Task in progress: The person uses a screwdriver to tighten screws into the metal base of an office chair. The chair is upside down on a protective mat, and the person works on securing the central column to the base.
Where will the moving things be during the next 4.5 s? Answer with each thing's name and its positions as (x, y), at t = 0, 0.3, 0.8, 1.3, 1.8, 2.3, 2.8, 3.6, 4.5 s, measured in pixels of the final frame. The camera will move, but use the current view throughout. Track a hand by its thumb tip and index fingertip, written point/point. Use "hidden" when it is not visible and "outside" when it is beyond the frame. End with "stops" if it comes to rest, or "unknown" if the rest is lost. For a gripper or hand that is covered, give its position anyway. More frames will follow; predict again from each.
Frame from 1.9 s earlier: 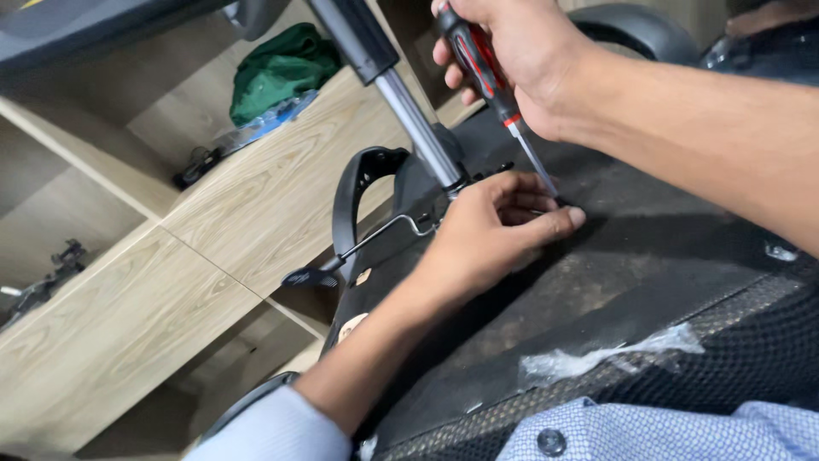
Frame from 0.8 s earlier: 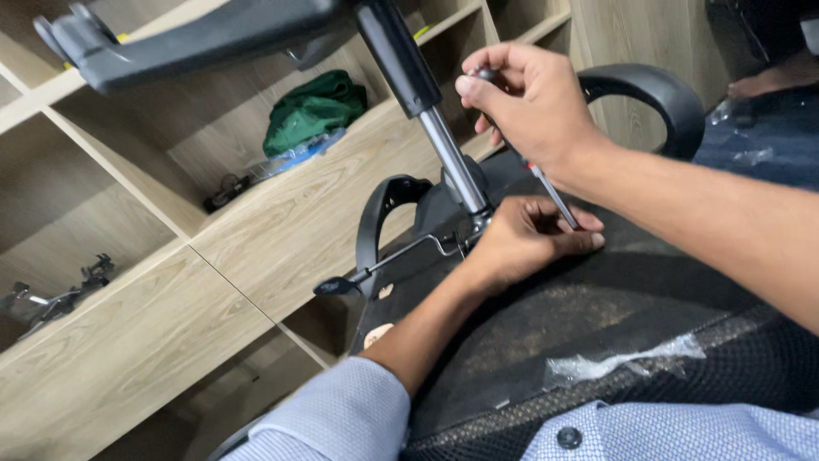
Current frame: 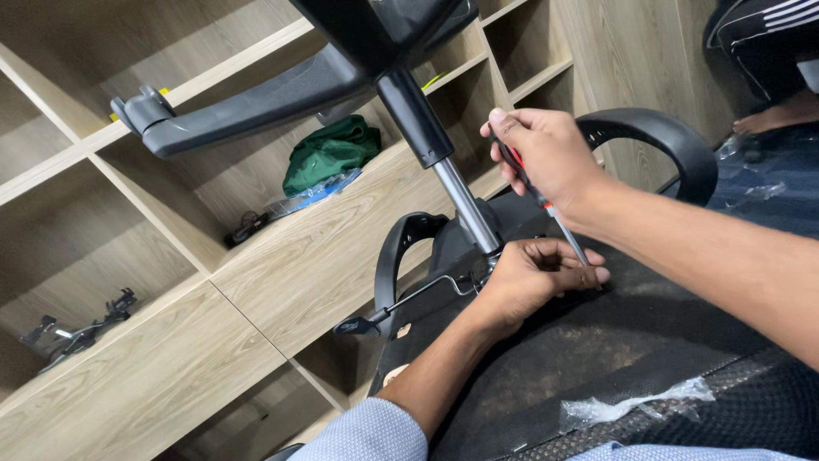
red and black screwdriver: (539, 196) (547, 195) (531, 182) (529, 170) (529, 169) (528, 168) (529, 167) (523, 166) (526, 160)
left hand: (600, 280)/(596, 273) (594, 276)/(589, 273) (598, 263)/(590, 264) (599, 247)/(582, 264) (594, 240)/(574, 261) (588, 246)/(584, 240) (592, 243)/(571, 256) stops
right hand: (496, 112)/(487, 138) (494, 107)/(507, 119) (489, 94)/(483, 123) (493, 90)/(480, 127) (481, 96)/(482, 129) (477, 96)/(492, 116) (483, 90)/(497, 115) (485, 85)/(492, 127) (503, 78)/(493, 121)

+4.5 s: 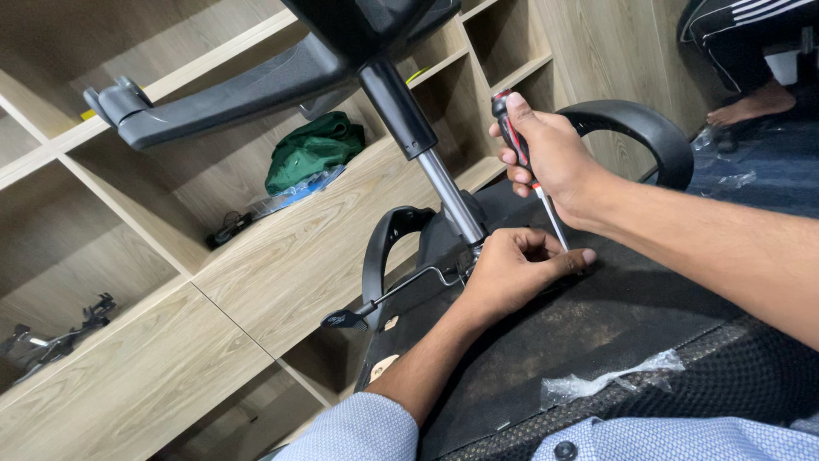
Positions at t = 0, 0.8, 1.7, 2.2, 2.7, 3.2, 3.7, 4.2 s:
right hand: (514, 93)/(501, 135) (495, 110)/(505, 133) (499, 105)/(495, 148) (493, 116)/(490, 150) (488, 120)/(497, 135) (499, 109)/(485, 150) (487, 119)/(493, 145) (500, 109)/(481, 154)

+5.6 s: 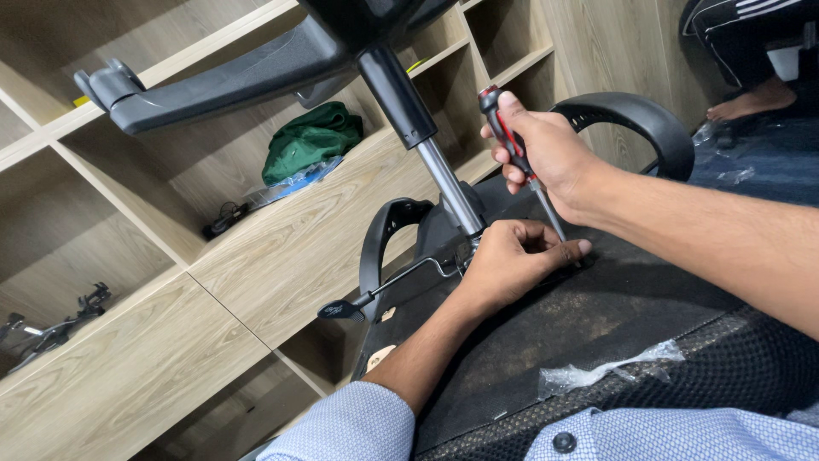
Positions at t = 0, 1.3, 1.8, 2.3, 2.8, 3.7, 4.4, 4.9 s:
left hand: (586, 251)/(560, 270) (569, 248)/(572, 238) (573, 253)/(571, 239) (555, 247)/(542, 223) (528, 227)/(537, 243) (500, 214)/(540, 241) (550, 229)/(553, 229) (582, 258)/(572, 250)
right hand: (506, 95)/(489, 139) (490, 113)/(491, 141) (482, 133)/(496, 130) (505, 117)/(494, 143) (499, 104)/(487, 140) (514, 101)/(500, 134) (522, 97)/(495, 125) (483, 130)/(503, 120)

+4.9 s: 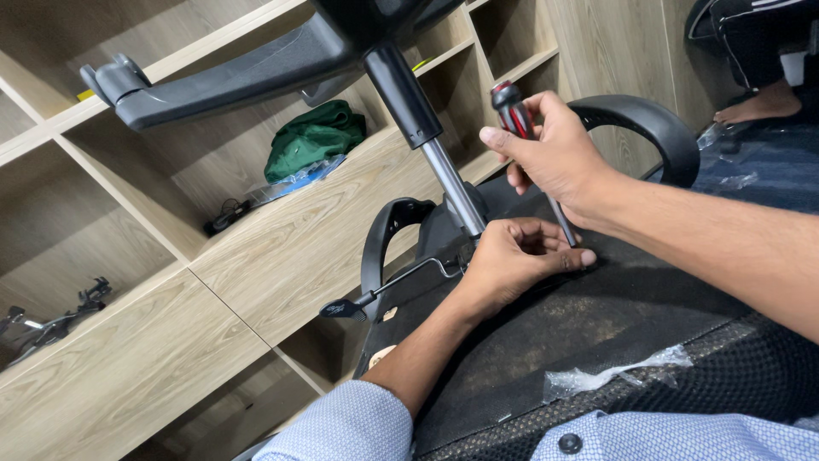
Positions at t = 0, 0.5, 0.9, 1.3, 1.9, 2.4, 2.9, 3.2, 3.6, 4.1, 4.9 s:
right hand: (487, 131)/(507, 120) (484, 124)/(485, 141) (505, 100)/(488, 137) (498, 112)/(501, 124) (495, 111)/(490, 130) (493, 110)/(502, 125) (487, 131)/(500, 125) (502, 103)/(490, 138) (496, 106)/(498, 127) (491, 117)/(501, 127) (505, 97)/(498, 129)

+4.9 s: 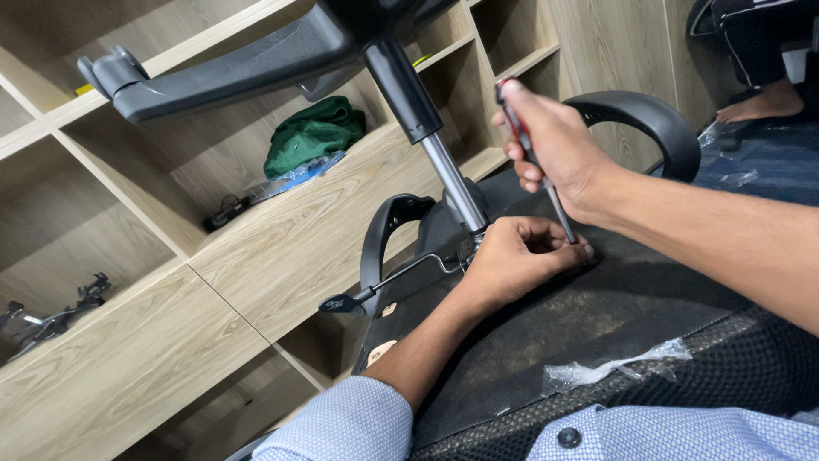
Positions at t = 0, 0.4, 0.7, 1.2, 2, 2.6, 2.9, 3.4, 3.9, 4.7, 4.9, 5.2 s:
right hand: (508, 93)/(500, 125) (493, 111)/(501, 122) (503, 96)/(503, 118) (495, 108)/(506, 114) (504, 98)/(494, 130) (512, 89)/(494, 128) (502, 102)/(488, 137) (515, 86)/(497, 127) (503, 97)/(501, 121) (512, 89)/(492, 131) (496, 109)/(506, 120) (516, 83)/(500, 123)

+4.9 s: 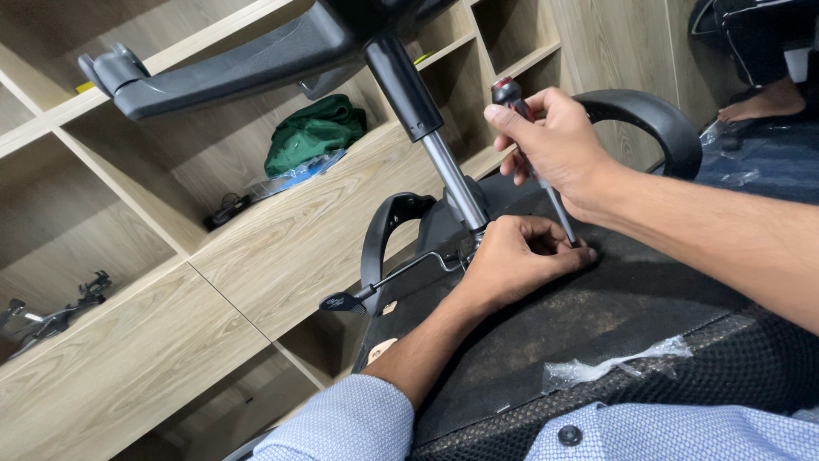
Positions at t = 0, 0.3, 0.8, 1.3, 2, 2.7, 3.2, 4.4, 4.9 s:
right hand: (497, 107)/(507, 117) (518, 80)/(501, 121) (500, 111)/(518, 110) (512, 89)/(504, 128) (518, 80)/(495, 126) (492, 103)/(502, 122) (517, 78)/(493, 128) (499, 93)/(500, 122) (518, 78)/(505, 123)

